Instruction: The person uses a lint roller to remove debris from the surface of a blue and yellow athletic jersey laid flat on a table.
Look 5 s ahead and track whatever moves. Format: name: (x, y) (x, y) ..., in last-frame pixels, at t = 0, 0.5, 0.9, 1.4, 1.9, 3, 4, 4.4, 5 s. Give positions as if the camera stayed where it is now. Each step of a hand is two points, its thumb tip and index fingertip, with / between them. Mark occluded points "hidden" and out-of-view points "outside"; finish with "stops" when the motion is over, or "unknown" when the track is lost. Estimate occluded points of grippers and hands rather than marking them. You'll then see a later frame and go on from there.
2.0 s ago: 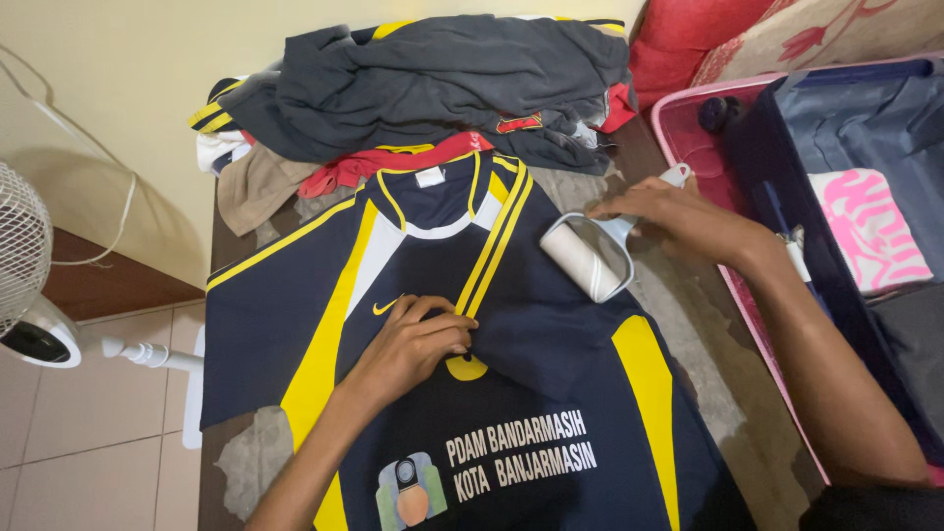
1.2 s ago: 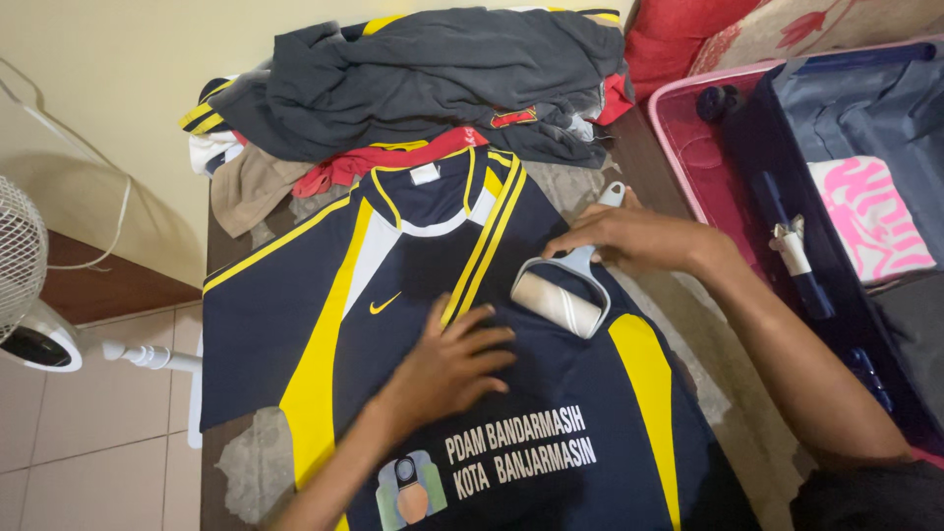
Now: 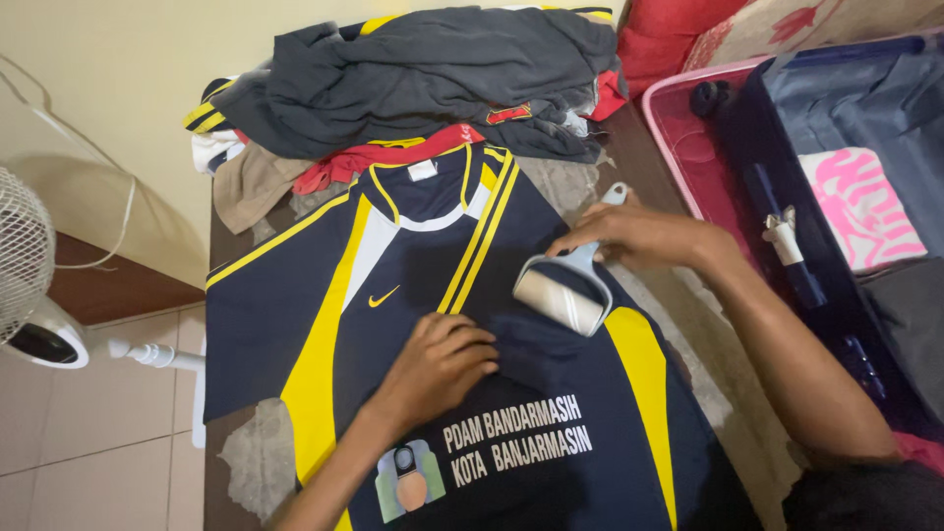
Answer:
lint roller with pale blue handle: (566, 288) (536, 276) (533, 273) (583, 260) (547, 281) (560, 302) (516, 274) (511, 319) (556, 333)
left hand: (491, 373)/(490, 357) (455, 360)/(457, 337) (449, 354)/(456, 339) (447, 355)/(458, 339) (453, 353)/(461, 335) (452, 357)/(459, 338) (450, 358)/(458, 340) (453, 361)/(451, 336) (452, 361)/(451, 337)
right hand: (597, 270)/(543, 255) (571, 255)/(514, 250) (566, 244)/(506, 241) (660, 254)/(587, 213) (576, 316)/(569, 283) (583, 325)/(570, 291) (541, 299)/(531, 269) (550, 342)/(530, 314) (601, 360)/(578, 329)

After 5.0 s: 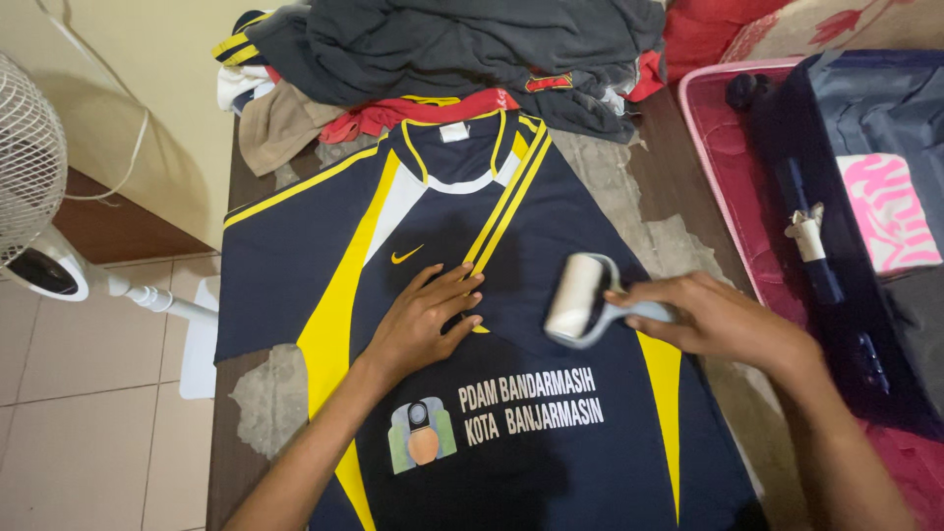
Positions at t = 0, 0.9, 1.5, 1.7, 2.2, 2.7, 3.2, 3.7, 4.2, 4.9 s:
lint roller with pale blue handle: (587, 301) (555, 278) (549, 241) (576, 264) (534, 245) (573, 305) (593, 315) (586, 310) (616, 251) (619, 283)
left hand: (478, 320)/(477, 298) (476, 318)/(476, 298) (479, 320)/(477, 299) (477, 320)/(477, 297) (477, 320)/(476, 295) (467, 307)/(474, 294) (470, 306)/(476, 293) (468, 305)/(475, 292) (533, 360)/(544, 345) (528, 359)/(541, 342)
right hand: (631, 330)/(609, 299) (594, 311)/(575, 281) (580, 266)/(568, 237) (606, 295)/(593, 267) (565, 270)/(553, 242) (604, 333)/(580, 302) (627, 345)/(604, 315) (622, 346)/(602, 310) (656, 283)/(640, 247) (654, 314)/(633, 277)

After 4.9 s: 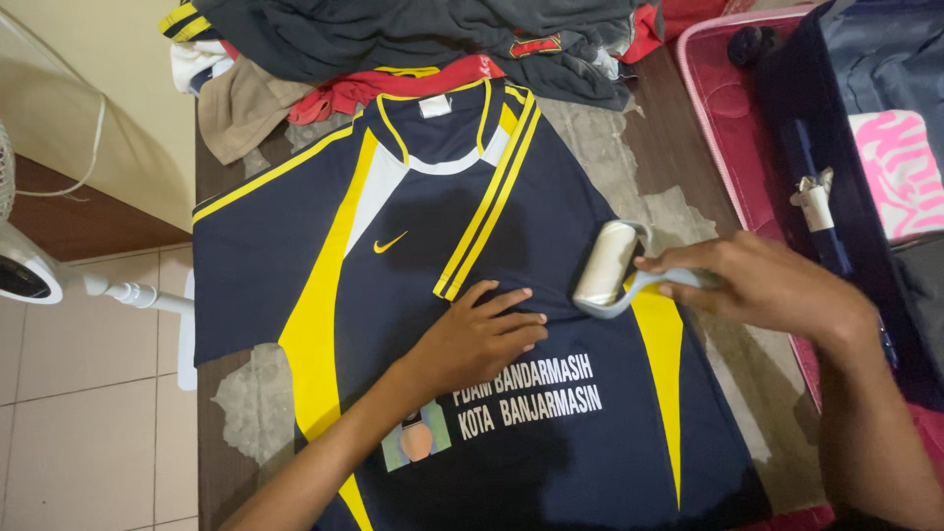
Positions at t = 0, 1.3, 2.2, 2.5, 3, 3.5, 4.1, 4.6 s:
lint roller with pale blue handle: (618, 270) (559, 267) (591, 293) (563, 276) (530, 255) (547, 281) (541, 281) (468, 286)
left hand: (524, 352)/(537, 333) (472, 300)/(473, 291) (462, 288)/(442, 275) (460, 285)/(438, 278) (453, 282)/(445, 273) (435, 271)/(424, 271) stops
right hand: (655, 302)/(632, 263) (590, 299)/(572, 261) (622, 325)/(602, 287) (597, 312)/(581, 270) (557, 287)/(542, 248) (577, 314)/(557, 268) (577, 314)/(554, 274) (521, 310)/(484, 281)

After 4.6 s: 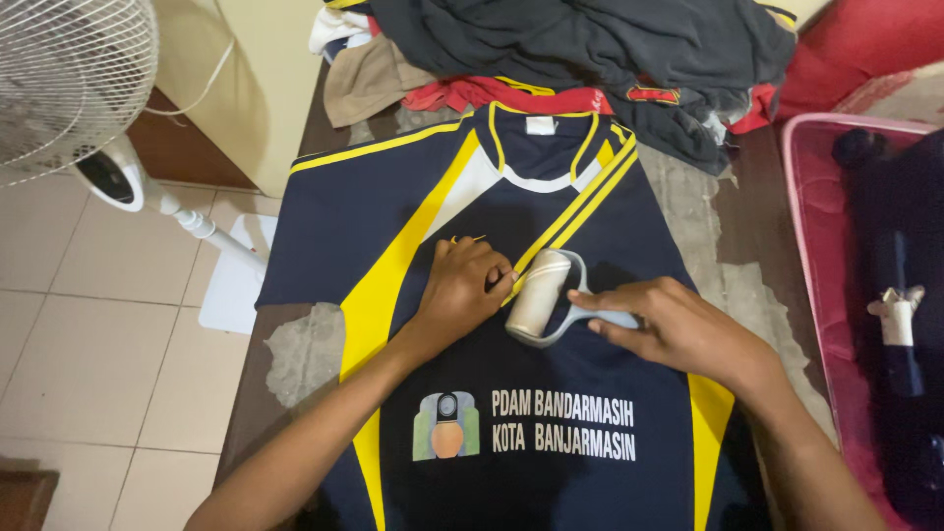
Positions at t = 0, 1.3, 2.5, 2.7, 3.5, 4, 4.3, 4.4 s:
lint roller with pale blue handle: (552, 298) (595, 326) (687, 264) (650, 205) (668, 224) (676, 227) (644, 174) (647, 185)
left hand: (515, 275)/(503, 277) (513, 275)/(508, 270) (572, 323)/(575, 252) (579, 328)/(580, 250) (636, 360)/(645, 286) (636, 364)/(645, 296) (627, 363)/(638, 302) (613, 345)/(619, 285)
right hand: (599, 335)/(569, 297) (631, 377)/(611, 330) (713, 300)/(701, 257) (671, 239)/(669, 206) (684, 257)/(684, 222) (690, 261)/(692, 225) (663, 211)/(663, 178) (668, 222)/(668, 190)

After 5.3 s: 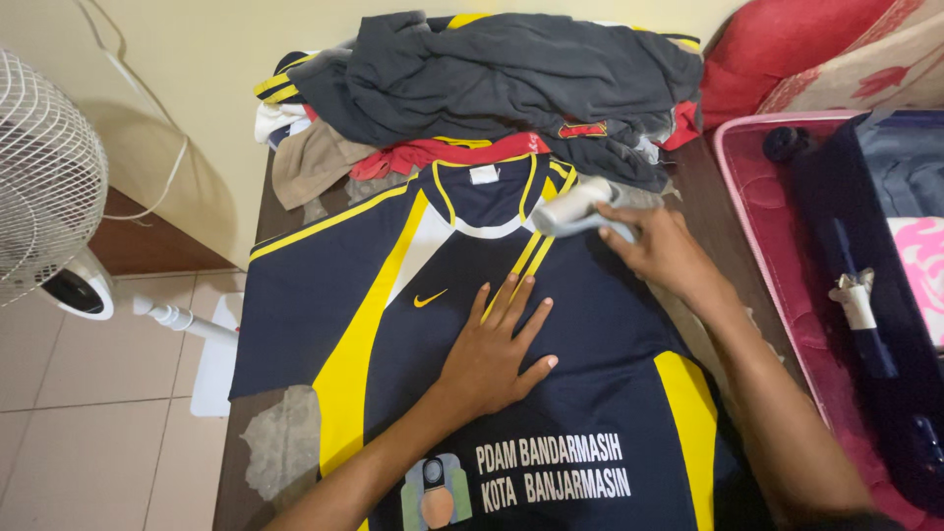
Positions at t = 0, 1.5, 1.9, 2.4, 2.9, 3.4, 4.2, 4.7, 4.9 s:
lint roller with pale blue handle: (578, 209) (640, 276) (664, 308) (579, 192) (606, 277) (652, 310) (649, 307) (636, 301) (625, 291)
left hand: (554, 363)/(547, 300) (557, 384)/(542, 302) (554, 382)/(540, 301) (556, 389)/(542, 302) (541, 357)/(530, 301) stops
right hand: (603, 234)/(598, 205) (668, 311)/(664, 273) (695, 344)/(687, 304) (598, 218)/(594, 189) (640, 304)/(632, 258) (681, 339)/(678, 295) (677, 342)/(672, 295) (663, 334)/(660, 291) (657, 319)/(652, 279)

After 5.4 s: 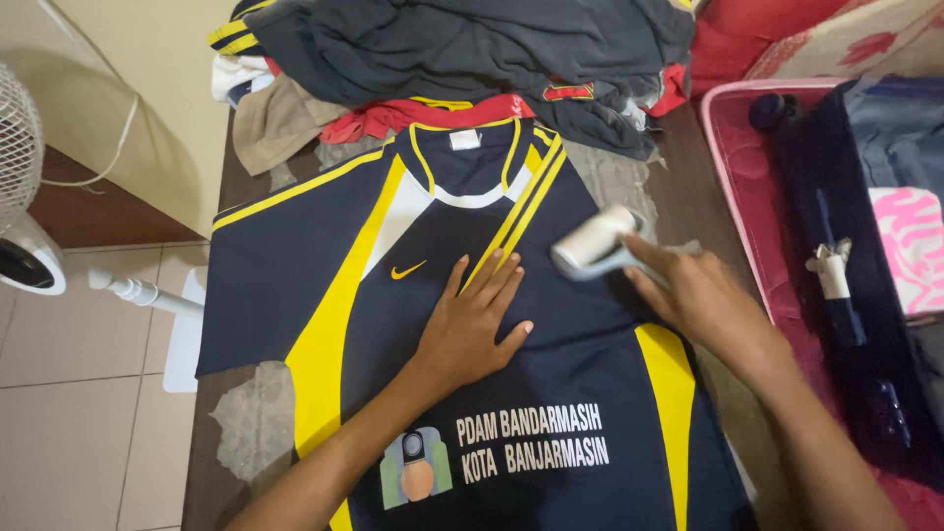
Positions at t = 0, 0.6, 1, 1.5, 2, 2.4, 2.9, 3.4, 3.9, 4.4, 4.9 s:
lint roller with pale blue handle: (602, 245) (557, 192) (539, 158) (538, 153) (594, 250) (555, 178) (578, 224) (542, 166) (612, 259) (543, 172) (604, 246)
right hand: (628, 275)/(627, 236) (576, 226)/(585, 191) (554, 185)/(561, 157) (554, 175)/(559, 155) (618, 290)/(620, 247) (574, 205)/(578, 179) (602, 261)/(606, 222) (563, 186)/(558, 158) (638, 287)/(634, 246) (565, 201)/(563, 170) (631, 280)/(625, 239)

